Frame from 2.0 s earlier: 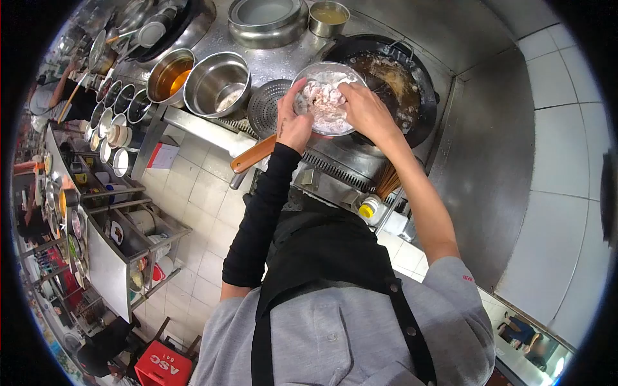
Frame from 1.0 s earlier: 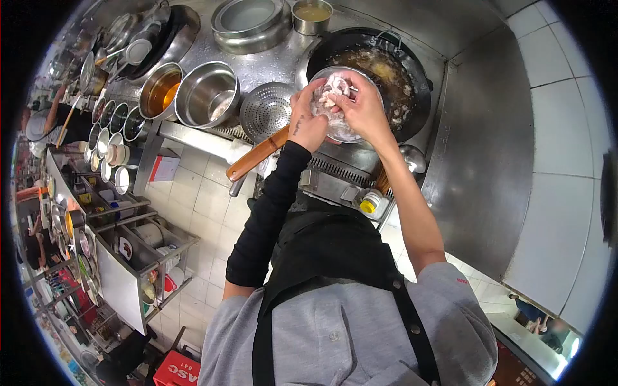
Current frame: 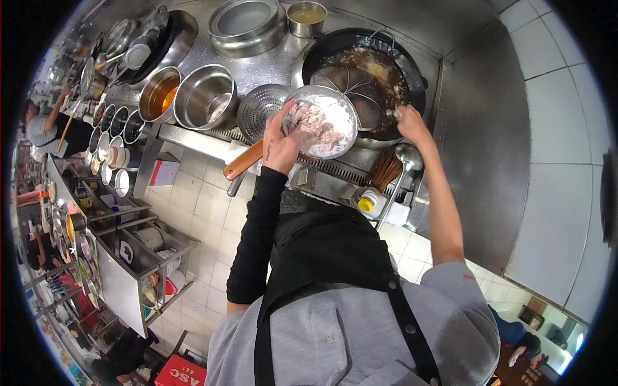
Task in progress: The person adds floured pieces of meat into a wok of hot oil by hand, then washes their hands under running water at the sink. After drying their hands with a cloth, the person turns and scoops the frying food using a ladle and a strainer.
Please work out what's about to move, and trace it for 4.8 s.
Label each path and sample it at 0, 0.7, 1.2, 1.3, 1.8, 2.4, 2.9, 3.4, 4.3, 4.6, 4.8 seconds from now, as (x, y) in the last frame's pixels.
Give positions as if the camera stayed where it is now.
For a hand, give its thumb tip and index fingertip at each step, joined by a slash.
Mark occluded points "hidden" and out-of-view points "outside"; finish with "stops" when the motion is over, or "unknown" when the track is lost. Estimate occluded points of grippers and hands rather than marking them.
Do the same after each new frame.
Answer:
metal bowl of flour: (321, 123) (336, 115) (337, 113) (340, 110) (338, 111) (333, 113) (336, 107) (330, 109) (321, 120) (316, 115) (319, 116)
floured meat piece: hidden (327, 100) (350, 90) (352, 85) (354, 67) (340, 103) (340, 80) (331, 96) (332, 88) (323, 95) (326, 99)
left hand: (298, 130)/(293, 102) (310, 134)/(309, 89) (310, 130)/(310, 90) (312, 128)/(312, 87) (312, 126)/(313, 87) (309, 128)/(310, 89) (311, 122)/(313, 82) (307, 122)/(305, 85) (307, 132)/(291, 103) (304, 126)/(290, 98) (305, 125)/(293, 96)
right hand: (403, 118)/(396, 109) (334, 110)/(328, 83) (347, 84)/(355, 82) (350, 82)/(357, 80) (361, 68)/(355, 57) (354, 114)/(350, 92) (352, 81)/(339, 62) (334, 88)/(325, 83) (341, 89)/(332, 79) (331, 89)/(322, 83) (321, 104)/(320, 89)

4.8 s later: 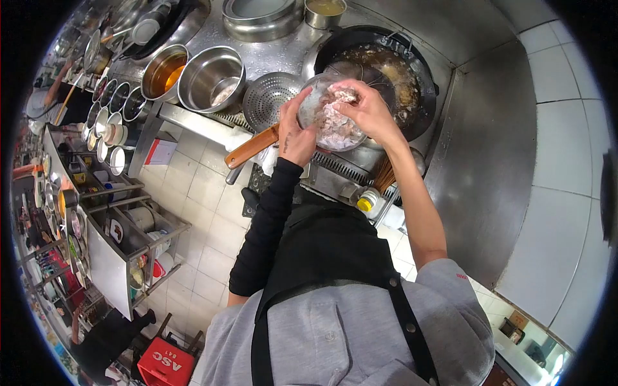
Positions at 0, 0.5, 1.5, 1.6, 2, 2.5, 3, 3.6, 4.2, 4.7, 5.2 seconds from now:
metal bowl of flour: (333, 113) (311, 120) (347, 119) (348, 120) (348, 124) (338, 126) (339, 115) (345, 114) (366, 108) (347, 116) (340, 120)
floured meat piece: (343, 96) (374, 62) hidden hidden hidden hidden hidden hidden hidden hidden hidden
floured meat piece: hidden hidden (356, 94) (361, 97) (365, 113) (408, 93) hidden hidden hidden hidden hidden
floured meat piece: hidden hidden hidden hidden hidden hidden hidden (351, 93) (355, 103) (403, 100) (436, 90)
left hand: (317, 121)/(309, 90) (296, 131)/(286, 100) (319, 128)/(327, 90) (322, 129)/(330, 92) (323, 133)/(330, 98) (310, 137)/(314, 99) (310, 138)/(306, 91) (317, 133)/(318, 87) (340, 116)/(351, 92) (325, 121)/(328, 94) (318, 127)/(317, 99)
right hand: (337, 101)/(337, 86) (376, 63)/(371, 53) (354, 98)/(357, 94) (361, 97)/(363, 93) (372, 108)/(364, 102) (410, 90)/(408, 88) (333, 127)/(334, 101) (356, 100)/(354, 80) (350, 108)/(347, 98) (406, 92)/(398, 90) (443, 97)/(437, 87)

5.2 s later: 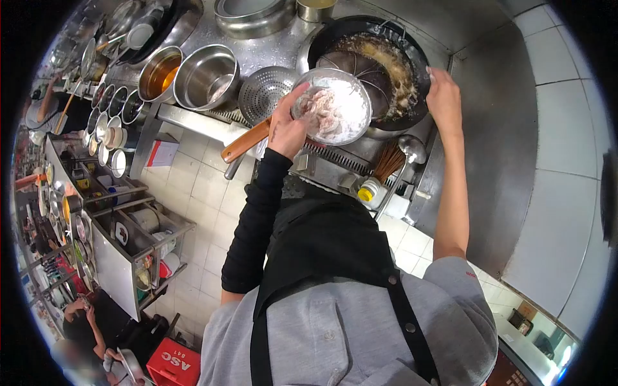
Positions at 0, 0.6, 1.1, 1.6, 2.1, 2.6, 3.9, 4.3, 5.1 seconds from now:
metal bowl of flour: (331, 107) (339, 106) (354, 102) (342, 103) (331, 105) (342, 95) (353, 92) (337, 91) (312, 91)
floured meat piece: hidden (349, 82) (338, 92) (372, 81) (413, 89) hidden hidden hidden hidden
floured meat piece: hidden hidden hidden hidden hidden (336, 108) (344, 93) (368, 80) hidden
left hand: (310, 115)/(307, 87) (312, 118)/(317, 78) (328, 109)/(331, 83) (321, 108)/(322, 81) (305, 114)/(305, 81) (312, 115)/(313, 70) (331, 101)/(339, 80) (311, 98)/(312, 74) (285, 110)/(282, 71)
right hand: (437, 79)/(430, 69) (345, 84)/(347, 77) (338, 97)/(338, 86) (359, 82)/(358, 73) (423, 83)/(419, 74) (340, 115)/(345, 102) (343, 98)/(343, 89) (360, 78)/(353, 74) (356, 51)/(351, 46)

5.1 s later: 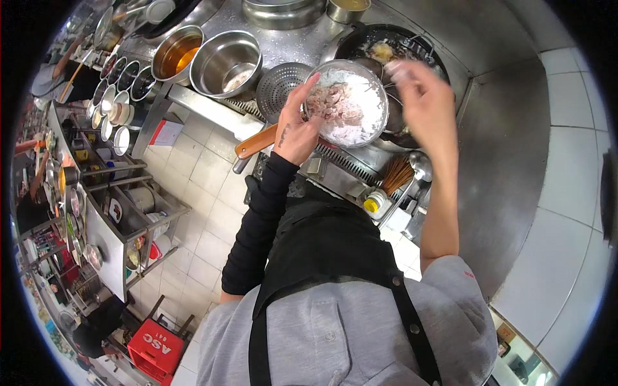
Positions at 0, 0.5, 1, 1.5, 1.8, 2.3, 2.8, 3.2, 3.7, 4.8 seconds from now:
metal bowl of flour: (346, 103) (371, 103) (377, 107) (388, 108) (391, 108) (377, 117) (349, 109) (388, 114) (391, 128) (404, 132)
floured meat piece: hidden (385, 91) (379, 97) (370, 103) (406, 104) (438, 92) hidden hidden hidden hidden
floured meat piece: hidden hidden hidden hidden hidden hidden hidden (400, 100) (419, 116) (390, 108)
left hand: (314, 118)/(317, 77) (334, 116)/(345, 71) (342, 117)/(355, 76) (353, 118)/(366, 79) (356, 119)/(370, 80) (343, 129)/(354, 89) (316, 130)/(319, 87) (351, 127)/(367, 81) (356, 135)/(370, 98) (364, 144)/(383, 93)
right hand: (402, 74)/(396, 67) (390, 88)/(385, 82) (388, 102)/(382, 88) (375, 114)/(372, 99) (394, 103)/(401, 96) (438, 89)/(440, 84) (438, 67)/(429, 52) (403, 108)/(406, 91) (419, 126)/(412, 112) (394, 121)/(394, 99)

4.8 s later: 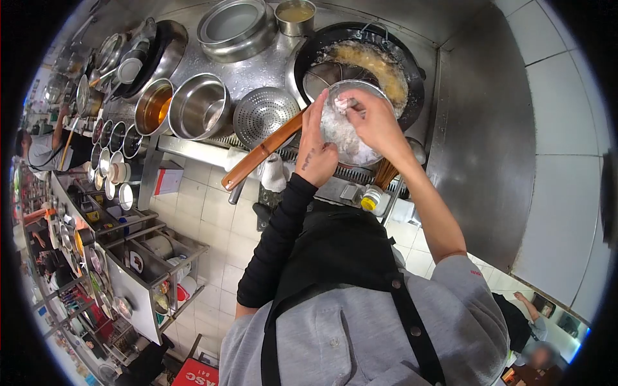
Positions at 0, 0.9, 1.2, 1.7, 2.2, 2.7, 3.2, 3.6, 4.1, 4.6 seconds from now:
metal bowl of flour: (355, 123) (350, 123) (346, 123) (335, 122) (210, 164) (147, 268) (118, 288) (108, 284) (108, 284) hidden
floured meat piece: (343, 104) (359, 115) (344, 110) (323, 111) (384, 57) hidden hidden hidden hidden hidden
left hand: (326, 146)/(326, 92) (319, 143)/(320, 93) (313, 143)/(314, 91) (308, 140)/(299, 95) (204, 201)/(174, 161) (149, 280)/(143, 279) (129, 278)/(134, 288) (189, 240)/(192, 238) (234, 213)/(231, 213) (333, 203)/(334, 206)
right hand: (350, 115)/(344, 94) (350, 118)/(348, 114) (342, 119)/(341, 108) (327, 106)/(321, 100) (377, 60)/(376, 54) (217, 36)/(210, 24) (122, 137)/(123, 125) (168, 120)/(173, 104) (386, 162)/(389, 139) (446, 273)/(452, 255)

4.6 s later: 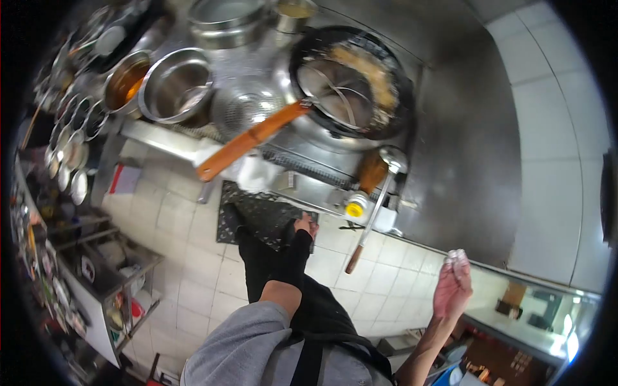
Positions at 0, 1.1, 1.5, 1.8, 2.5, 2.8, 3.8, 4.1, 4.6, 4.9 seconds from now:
left hand: (306, 212)/(307, 215) (330, 293)/(333, 284) (378, 278)/(380, 273) (406, 271)/(403, 268) (421, 347)/(422, 345) (427, 385)/(428, 385) outside outside outside outside
right hand: (460, 269)/(462, 252) (412, 384)/(416, 379) outside outside outside outside outside outside outside outside

